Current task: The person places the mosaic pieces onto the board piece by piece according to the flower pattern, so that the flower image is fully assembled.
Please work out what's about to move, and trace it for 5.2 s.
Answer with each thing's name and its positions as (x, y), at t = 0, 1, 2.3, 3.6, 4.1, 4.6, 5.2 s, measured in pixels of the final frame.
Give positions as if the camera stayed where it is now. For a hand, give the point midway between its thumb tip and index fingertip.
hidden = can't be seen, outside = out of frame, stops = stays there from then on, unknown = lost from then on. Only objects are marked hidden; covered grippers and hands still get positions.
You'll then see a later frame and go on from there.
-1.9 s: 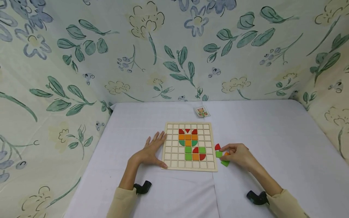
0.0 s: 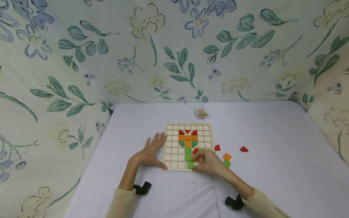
red quarter-circle tile: (218, 148) (218, 148) (218, 148) (218, 148) (218, 147) (219, 146) (209, 145)
right hand: (195, 167) (194, 166) (192, 167) (224, 147) (223, 148) (223, 148) (213, 147)

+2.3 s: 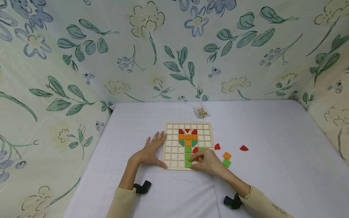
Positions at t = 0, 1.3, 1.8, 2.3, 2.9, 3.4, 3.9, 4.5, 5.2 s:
red quarter-circle tile: (218, 147) (218, 147) (218, 146) (219, 145) (209, 144) (188, 149) (184, 149) (182, 150) (181, 149)
right hand: (192, 166) (224, 146) (223, 147) (223, 147) (213, 146) (191, 151) (187, 151) (185, 151) (184, 151)

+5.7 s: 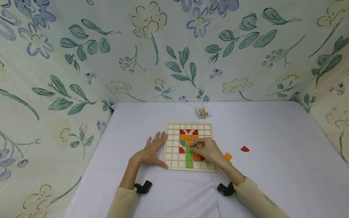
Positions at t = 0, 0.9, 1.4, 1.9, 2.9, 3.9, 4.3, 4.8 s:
orange square tile: (228, 156) (228, 156) (228, 153) (227, 150) (224, 146) (184, 156) stops
right hand: (193, 149) (230, 151) (233, 152) (232, 152) (229, 147) (187, 158) stops

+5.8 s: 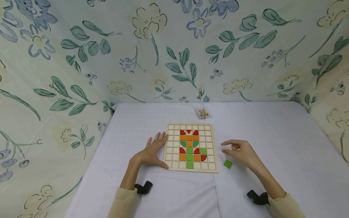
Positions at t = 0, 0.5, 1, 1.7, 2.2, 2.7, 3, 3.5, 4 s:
light green square tile: (228, 164) (228, 164) (228, 164) (227, 164) (227, 163) (226, 160) (224, 154) (208, 146) (183, 148)
right hand: (225, 149) (231, 158) (232, 164) (231, 165) (231, 163) (231, 161) (230, 155) (213, 147) (187, 151)

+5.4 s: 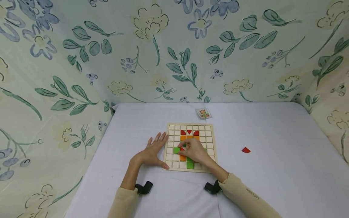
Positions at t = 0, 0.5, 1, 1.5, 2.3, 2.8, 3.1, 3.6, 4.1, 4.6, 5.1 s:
red quarter-circle tile: (246, 150) (246, 150) (246, 150) (246, 150) (245, 149) (242, 148) (242, 148) (241, 148) (240, 146) (222, 145) (189, 154)
right hand: (180, 151) (187, 150) (231, 145) (249, 149) (250, 150) (247, 149) (248, 149) (248, 149) (246, 149) (227, 148) (194, 156)

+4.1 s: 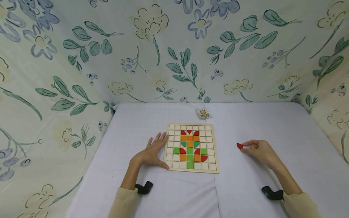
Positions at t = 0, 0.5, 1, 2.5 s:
red quarter-circle tile: (240, 146) (222, 145) (189, 154) (176, 157)
right hand: (246, 149) (228, 148) (194, 156) (180, 159)

